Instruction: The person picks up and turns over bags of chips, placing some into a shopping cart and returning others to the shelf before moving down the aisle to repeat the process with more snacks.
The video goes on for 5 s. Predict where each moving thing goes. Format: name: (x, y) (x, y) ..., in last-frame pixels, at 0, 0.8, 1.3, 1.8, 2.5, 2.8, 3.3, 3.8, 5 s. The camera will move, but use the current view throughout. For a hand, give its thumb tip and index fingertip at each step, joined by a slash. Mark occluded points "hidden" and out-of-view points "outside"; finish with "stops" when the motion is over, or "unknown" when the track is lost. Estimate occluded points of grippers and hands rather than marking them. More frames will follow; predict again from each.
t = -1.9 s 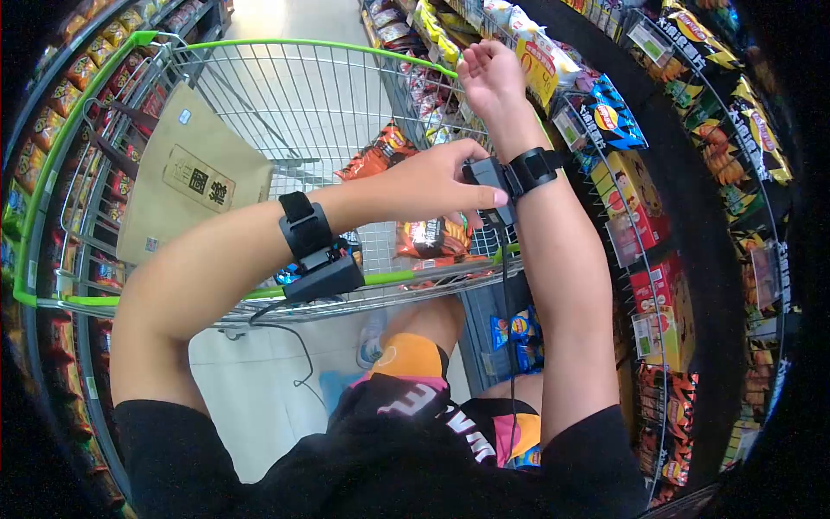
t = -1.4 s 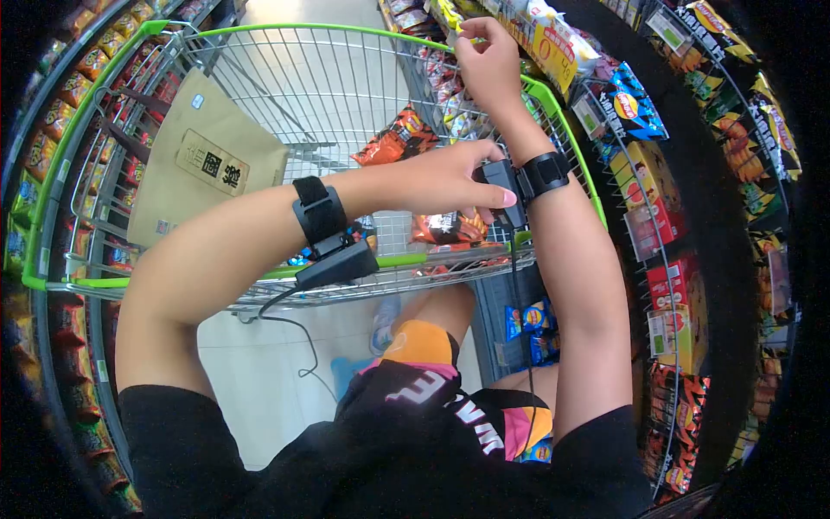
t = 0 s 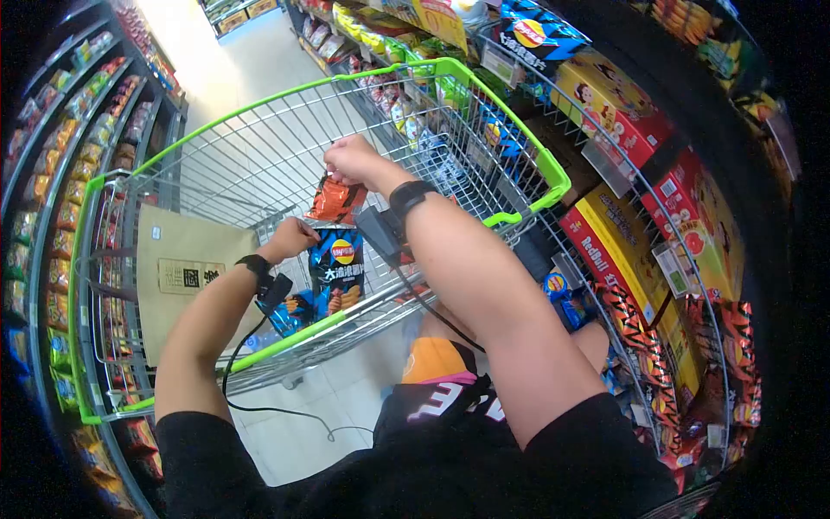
blue Lay's chip bag: (338, 269) (438, 338) (578, 355) (546, 357) (536, 356) (573, 327) (515, 318) (524, 347) (537, 301)
left hand: (314, 241)/(315, 241) (309, 250)/(236, 175) (569, 371)/(566, 307) (537, 366)/(530, 312) (524, 367)/(514, 312) (516, 352)/(520, 315) (515, 341)/(492, 303) (509, 334)/(505, 314) (531, 345)/(509, 293)
right hand: (325, 159)/(324, 160) (518, 358)/(488, 233) (578, 375)/(589, 343) (569, 373)/(562, 339) (559, 374)/(550, 342) (582, 341)/(589, 319) (535, 385)/(548, 341) (557, 346)/(548, 330) (526, 375)/(548, 327)

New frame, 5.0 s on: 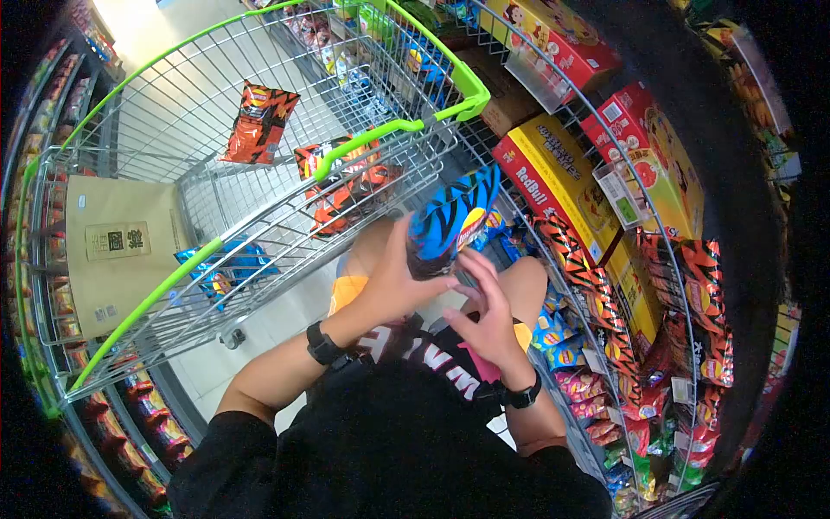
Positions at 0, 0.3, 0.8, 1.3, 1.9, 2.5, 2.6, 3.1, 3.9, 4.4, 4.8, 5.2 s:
blue Lay's chip bag: (451, 223) (468, 266) (470, 282) (536, 140) (487, 131) stops
orange and black Lay's chip bag: (353, 200) (353, 200) (353, 200) (353, 200) (353, 200) (355, 199) (356, 199) (356, 190) (409, 23) (490, 346) (474, 320) (452, 308)
left hand: (447, 275)/(417, 214) (439, 288)/(428, 240) (434, 297)/(437, 255) (339, 212)/(354, 178) (351, 161)/(366, 155) (363, 164)/(372, 170) (362, 167)/(371, 171) (371, 187)/(383, 189) (320, 13)/outside (495, 351)/(544, 294) (483, 335)/(494, 293) (458, 307)/(453, 252)
right hand: (445, 310)/(466, 254) (498, 283)/(522, 239) (502, 288)/(507, 271) (552, 150)/(558, 142) (508, 138)/(514, 124) (647, 440)/(633, 437) (648, 465)/(636, 459) (608, 358)/(620, 359) (553, 303)/(557, 289) (574, 354)/(543, 233) (500, 337)/(504, 299) (465, 334)/(475, 291)

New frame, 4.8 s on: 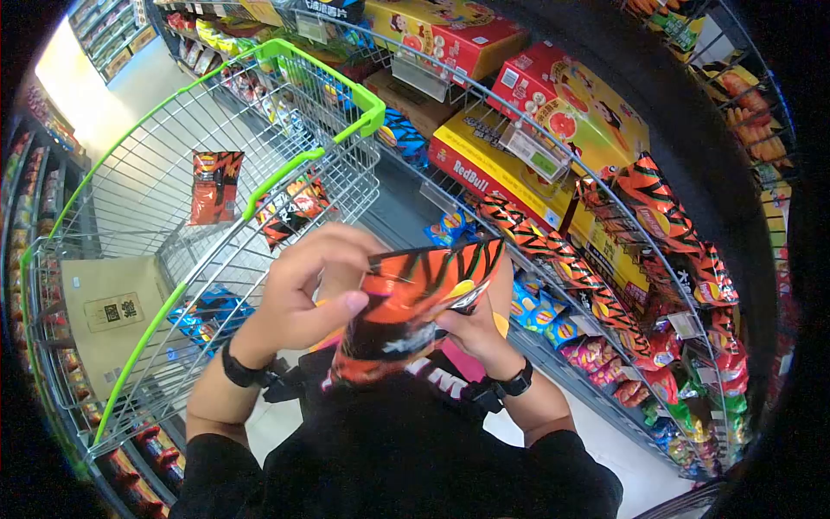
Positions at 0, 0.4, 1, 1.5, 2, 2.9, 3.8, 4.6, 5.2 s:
orange and black Lay's chip bag: (409, 309) (397, 305) (370, 315) (396, 275) (397, 250) (400, 294) (392, 247) (374, 235) (411, 264)
left hand: (363, 306)/(363, 267) (375, 296)/(365, 251) (331, 285)/(336, 266) (361, 295)/(344, 240) (344, 277)/(329, 246) (360, 326)/(358, 274) (362, 291)/(349, 245) (373, 293)/(346, 238) (376, 308)/(369, 261)
right hand: (433, 318)/(430, 282) (402, 323)/(405, 283) (384, 315)/(383, 278) (406, 281)/(412, 251) (394, 285)/(397, 261) (403, 307)/(401, 270) (404, 275)/(401, 258) (385, 311)/(394, 252) (413, 278)/(427, 235)

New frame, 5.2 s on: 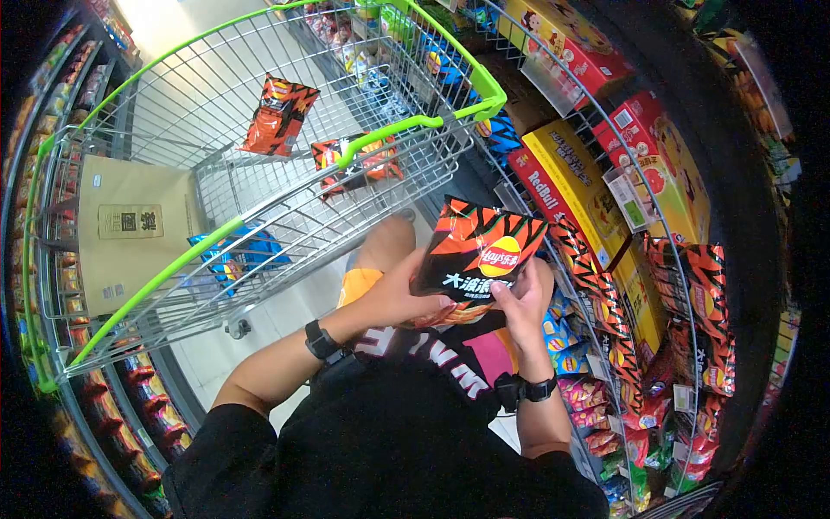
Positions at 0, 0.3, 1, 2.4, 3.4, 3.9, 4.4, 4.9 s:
orange and black Lay's chip bag: (477, 262) (510, 248) (717, 189) (672, 168) stops
blue Lay's chip bag: (240, 254) (240, 254) (240, 254) (240, 254) (228, 154) (533, 185) (493, 256) (483, 273)
left hand: (450, 302)/(452, 250) (467, 270)/(466, 211) (724, 179)/(742, 124) (203, 234)/(205, 228) (209, 132)/(216, 121) (264, 147)/(248, 73) (486, 334)/(518, 324) (457, 312)/(440, 229)
right hand: (492, 282)/(514, 242) (527, 275)/(544, 246) (739, 254)/(754, 246) (473, 262)/(469, 251) (474, 271)/(469, 262) (500, 264)/(500, 246) (456, 349)/(473, 276) (493, 298)/(501, 270)

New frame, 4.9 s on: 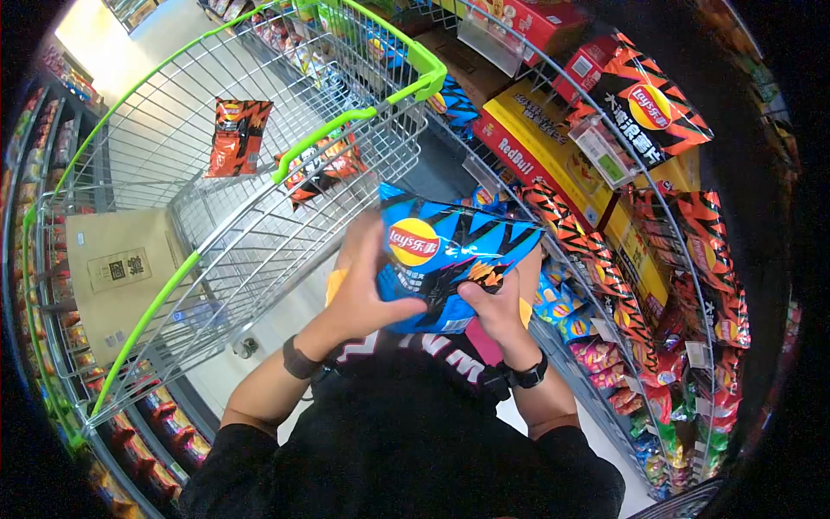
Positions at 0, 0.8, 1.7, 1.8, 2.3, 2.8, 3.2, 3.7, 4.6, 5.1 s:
blue Lay's chip bag: (447, 259) (440, 255) (471, 218) (500, 216) outside outside stops
orange and black Lay's chip bag: (319, 167) (319, 167) (319, 167) (319, 167) (319, 167) (319, 167) (319, 167) (307, 157) (304, 21) (451, 136)
left hand: (424, 306)/(393, 222) (407, 269)/(386, 226) (434, 265)/(400, 171) (454, 275)/(432, 158) outside outside (335, 113)/(333, 109) (340, 186)/(339, 181) outside (395, 25)/(382, 24)
right hand: (459, 285)/(467, 253) (457, 271)/(465, 240) (503, 282)/(534, 199) (500, 282)/(517, 210) outside (520, 6)/outside (503, 12)/(510, 5) (502, 18)/(508, 13) (497, 37)/(503, 20) (475, 235)/(480, 174)

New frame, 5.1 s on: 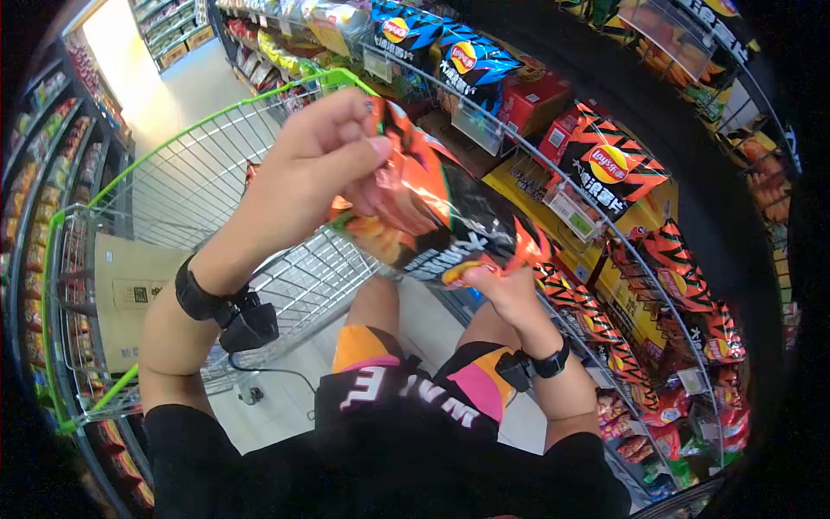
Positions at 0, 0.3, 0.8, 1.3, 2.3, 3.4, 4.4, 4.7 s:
orange and black Lay's chip bag: (434, 208) (475, 283) (434, 339) (393, 312) (410, 315) (425, 303) (436, 291) (432, 273)
left hand: (387, 143)/(381, 140) (429, 273)/(439, 231) (422, 370)/(440, 317) (374, 308)/(374, 278) (378, 277)/(375, 252) (412, 317)/(404, 274) (408, 297)/(397, 276) (425, 319)/(417, 275)
right hand: (454, 282)/(460, 236) (481, 326)/(492, 285) (439, 366)/(443, 327) (455, 328)/(461, 281) (432, 328)/(437, 301) (445, 317)/(450, 291) (454, 313)/(452, 297) (432, 337)/(453, 287)

